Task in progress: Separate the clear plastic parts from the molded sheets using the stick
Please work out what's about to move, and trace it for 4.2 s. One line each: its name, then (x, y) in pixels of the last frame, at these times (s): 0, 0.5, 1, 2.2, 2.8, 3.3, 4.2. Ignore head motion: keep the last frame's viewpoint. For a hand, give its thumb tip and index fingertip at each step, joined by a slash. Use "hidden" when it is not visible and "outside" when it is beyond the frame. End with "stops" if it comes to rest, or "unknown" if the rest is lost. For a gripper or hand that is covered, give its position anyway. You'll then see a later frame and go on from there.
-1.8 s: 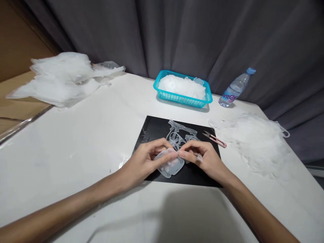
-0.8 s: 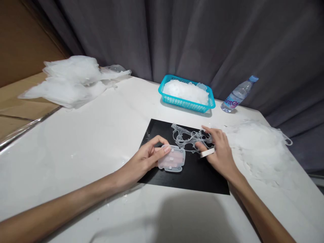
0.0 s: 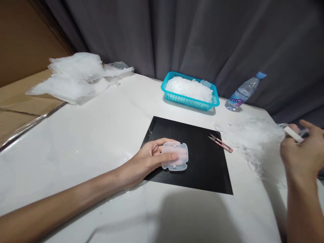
clear plastic part: (176, 156) (174, 153) (172, 152) stops
white flat stick: (294, 134) hidden hidden (197, 148) stops
pink thread snips: (221, 143) (221, 143) (221, 143) (224, 140) (206, 139) (189, 153) (188, 154)
left hand: (180, 155)/(180, 145) (179, 154)/(172, 147) (179, 149)/(176, 154) (181, 154)/(178, 155) (179, 154)/(175, 156) (178, 153)/(173, 153) (178, 156)/(172, 154)

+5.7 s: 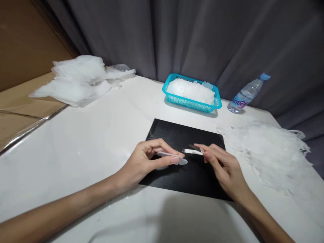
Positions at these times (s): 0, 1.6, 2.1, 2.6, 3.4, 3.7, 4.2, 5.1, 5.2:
clear plastic part: (173, 157) (161, 148) (165, 109) (168, 81) hidden hidden hidden hidden hidden
white flat stick: (197, 153) (188, 152) hidden hidden (204, 148) stops
pink thread snips: (199, 149) (214, 142) stops
stack of translucent molded sheets: (88, 76) (88, 76) (88, 76) (88, 76) (88, 76) (88, 76) (93, 76) (107, 94) (120, 105)
left hand: (179, 160)/(175, 159) (155, 139)/(163, 136) unknown
right hand: (206, 152)/(195, 145) (194, 151)/(185, 147) unknown

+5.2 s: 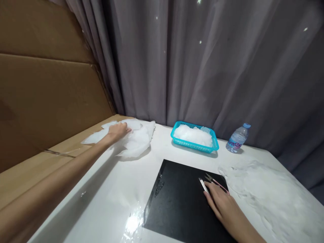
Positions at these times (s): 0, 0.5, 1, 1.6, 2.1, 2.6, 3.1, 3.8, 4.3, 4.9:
translucent molded plastic sheet: (124, 126) (121, 96) (160, 133) (181, 178) (182, 173) (184, 171) stops
clear plastic part: hidden hidden hidden hidden (173, 204) (183, 201) (187, 200) (194, 204) (195, 207) (193, 201)
left hand: (133, 126)/(131, 122) (109, 77)/(109, 84) (153, 103)/(156, 108) (187, 184)/(178, 188) (182, 180)/(192, 193) (171, 164)/(199, 184) (172, 169)/(200, 182) (191, 203)/(198, 203) (192, 203)/(199, 201) (189, 200)/(194, 199)
right hand: (207, 193)/(202, 184) (208, 193)/(202, 184) (208, 193)/(203, 185) (212, 189)/(208, 183) (194, 193)/(187, 179) (185, 221)/(185, 205) (199, 211)/(190, 204) (203, 202)/(200, 200) (204, 200)/(203, 205) (203, 200)/(199, 199)

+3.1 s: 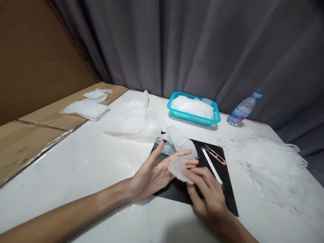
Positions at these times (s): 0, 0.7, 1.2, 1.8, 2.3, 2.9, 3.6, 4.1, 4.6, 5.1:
clear plastic part: (180, 170) (188, 174) (188, 177) (187, 171) (186, 180) (182, 178) (184, 172) (230, 140) (186, 176) (190, 177)
left hand: (164, 141)/(195, 154) (184, 173)/(192, 173) (186, 173)/(194, 172) (183, 170)/(188, 170) (184, 173)/(188, 173) (183, 172)/(187, 172) (181, 175)/(189, 173) (179, 165)/(182, 157) (181, 174)/(191, 171) (184, 176)/(193, 174)
right hand: (192, 179)/(184, 174) (197, 172)/(194, 171) (198, 170)/(198, 175) (197, 170)/(193, 169) (199, 175)/(195, 168) (206, 181)/(196, 172) (201, 178)/(197, 167) (235, 151)/(236, 150) (200, 177)/(198, 175) (201, 176)/(200, 177)

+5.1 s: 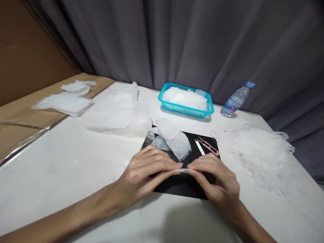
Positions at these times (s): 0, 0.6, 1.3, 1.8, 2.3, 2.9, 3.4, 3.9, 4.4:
clear plastic part: (180, 171) (167, 172) (178, 168) (168, 169) (172, 170) (176, 176) (182, 175) (178, 171) (183, 168)
left hand: (174, 171)/(184, 168) (176, 173)/(178, 165) (172, 173)/(179, 169) (176, 171)/(179, 169) (174, 170)/(180, 167) (178, 171)/(180, 167) (174, 171)/(177, 174) (175, 171)/(180, 170) (172, 168)/(173, 170)
right hand: (192, 169)/(190, 171) (183, 174)/(182, 174) (191, 171)/(189, 171) (185, 170)/(183, 172) (187, 170)/(185, 168) (187, 171)/(187, 173) (190, 173)/(188, 175) (184, 173)/(182, 169) (193, 169)/(189, 169)

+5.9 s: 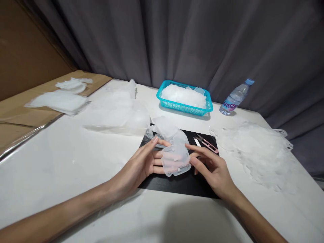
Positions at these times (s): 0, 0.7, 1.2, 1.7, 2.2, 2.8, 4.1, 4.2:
translucent molded plastic sheet: (166, 132) (166, 132) (166, 132) (163, 133) (175, 130) (168, 141) (164, 141) (164, 142)
clear plastic part: (176, 159) (177, 162) (192, 91) hidden hidden hidden hidden hidden
left hand: (160, 136)/(169, 147) (164, 140)/(173, 150) (162, 140)/(159, 146) (162, 139)/(165, 139) (147, 130)/(150, 127) (152, 129)/(148, 135) (149, 138)/(152, 139) (151, 136)/(152, 139)
right hand: (193, 159)/(186, 146) (188, 160)/(185, 160) (200, 83)/(200, 86) (174, 143)/(172, 131) (201, 126)/(199, 130) (189, 119)/(192, 123) (158, 139)/(155, 131) (162, 137)/(155, 138)

